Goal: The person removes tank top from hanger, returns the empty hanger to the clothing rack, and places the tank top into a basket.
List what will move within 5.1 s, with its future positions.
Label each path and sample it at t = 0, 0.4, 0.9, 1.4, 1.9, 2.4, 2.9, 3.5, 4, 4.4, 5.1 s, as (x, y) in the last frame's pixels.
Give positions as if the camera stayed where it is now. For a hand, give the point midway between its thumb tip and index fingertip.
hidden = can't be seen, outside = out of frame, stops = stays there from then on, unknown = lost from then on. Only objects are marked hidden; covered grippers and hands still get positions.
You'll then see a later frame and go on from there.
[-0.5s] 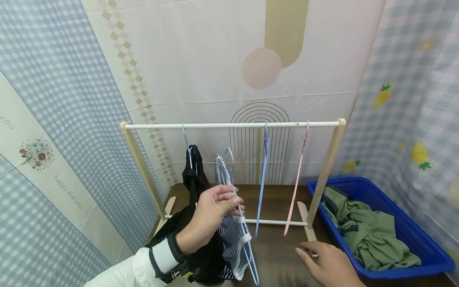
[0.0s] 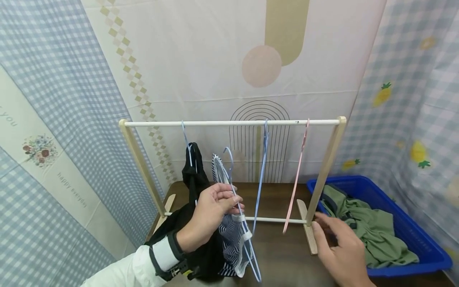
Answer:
left hand: (240, 195) (237, 195) (235, 195) (234, 194) (235, 195) (234, 194) (234, 192) (231, 190) (230, 188) (228, 188) (234, 200)
right hand: (313, 219) (276, 233) (240, 230) (243, 228) (245, 230) (246, 230) (249, 234) (259, 253) (269, 265) (270, 265) (254, 235)

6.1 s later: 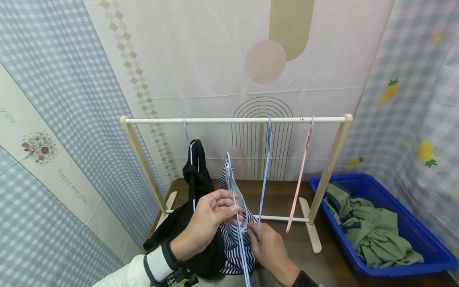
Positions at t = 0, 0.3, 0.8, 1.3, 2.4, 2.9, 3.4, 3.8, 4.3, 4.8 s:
navy and white striped tank top: (238, 228) (238, 227) (237, 228) (235, 231) (233, 230) (234, 231) (236, 232) (238, 228) (240, 230) (236, 241)
left hand: (240, 203) (238, 201) (238, 204) (239, 206) (239, 214) (240, 215) (240, 216) (240, 217) (236, 214) (237, 212)
right hand: (250, 228) (250, 229) (249, 230) (244, 223) (236, 200) (238, 198) (240, 191) (242, 187) (243, 196) (244, 230)

